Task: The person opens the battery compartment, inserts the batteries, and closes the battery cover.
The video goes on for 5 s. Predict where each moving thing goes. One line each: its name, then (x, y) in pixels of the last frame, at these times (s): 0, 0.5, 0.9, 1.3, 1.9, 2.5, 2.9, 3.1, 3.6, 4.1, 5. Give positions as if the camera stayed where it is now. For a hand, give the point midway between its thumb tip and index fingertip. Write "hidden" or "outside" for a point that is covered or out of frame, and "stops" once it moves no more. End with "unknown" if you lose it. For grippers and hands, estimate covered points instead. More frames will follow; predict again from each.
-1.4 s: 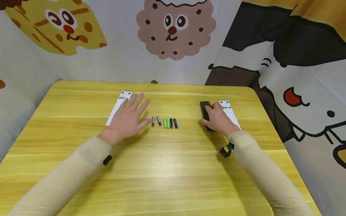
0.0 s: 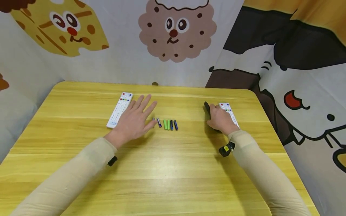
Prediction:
black remote control: (208, 112) (210, 112) (207, 112) (201, 112) (192, 111) (187, 112) (184, 112) stops
black battery cover: hidden hidden (209, 121) (203, 122) (194, 122) (187, 122) (183, 122) (181, 122) stops
right hand: (211, 114) (211, 110) (208, 107) (204, 106) (197, 107) (191, 108) (188, 109) (187, 108) (186, 108) (186, 105) (187, 105)

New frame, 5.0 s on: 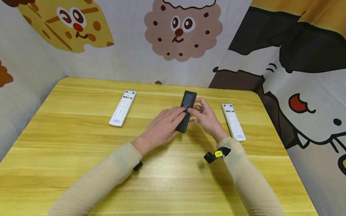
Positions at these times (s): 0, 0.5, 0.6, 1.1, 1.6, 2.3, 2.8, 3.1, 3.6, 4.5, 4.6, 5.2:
black battery cover: (182, 123) (182, 124) (182, 124) (181, 126) (180, 126) (179, 126) (178, 125) (178, 125) (176, 125) (172, 125) (171, 124) (164, 124)
left hand: (184, 123) (184, 123) (183, 123) (182, 123) (183, 123) (182, 125) (182, 125) (182, 127) (183, 127) (177, 126) (176, 126) (169, 124)

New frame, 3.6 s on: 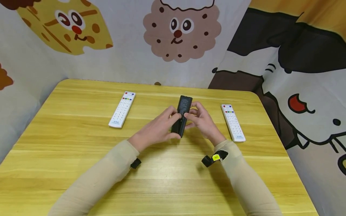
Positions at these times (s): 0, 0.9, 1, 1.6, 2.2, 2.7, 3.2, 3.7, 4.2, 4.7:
black battery cover: (176, 126) (171, 126) (170, 126) (163, 125) (155, 125) (150, 126) (147, 127) stops
left hand: (183, 128) (177, 128) (176, 127) (169, 126) (161, 125) (156, 127) (152, 128) stops

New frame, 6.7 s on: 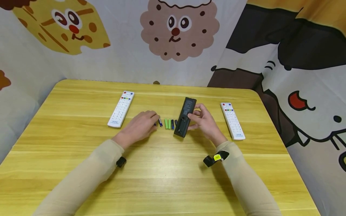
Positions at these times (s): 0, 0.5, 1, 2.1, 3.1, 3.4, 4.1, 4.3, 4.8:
purple and silver battery: (155, 124) (157, 124) (162, 126) (171, 131) (176, 133) (177, 133) (177, 131) (178, 129) (177, 128)
left hand: (158, 124) (161, 123) (165, 125) (174, 131) (179, 132) stops

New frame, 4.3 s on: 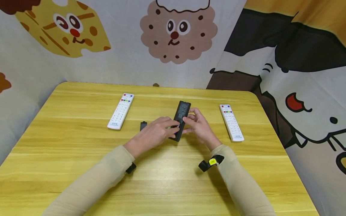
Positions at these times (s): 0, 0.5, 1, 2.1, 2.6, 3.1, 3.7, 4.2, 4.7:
left hand: (178, 133) (179, 132) (177, 133) (170, 131) (167, 131) (166, 131) (164, 129) stops

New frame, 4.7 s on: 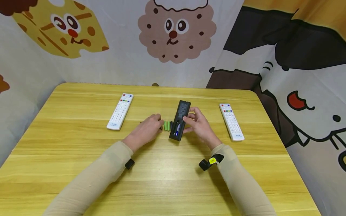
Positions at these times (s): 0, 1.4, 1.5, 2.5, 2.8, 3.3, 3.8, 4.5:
purple and silver battery: hidden hidden hidden (170, 123) (173, 125) (173, 130) stops
left hand: (162, 128) (167, 123) (167, 123) (173, 122) (175, 122) (177, 124) (178, 123) (177, 127)

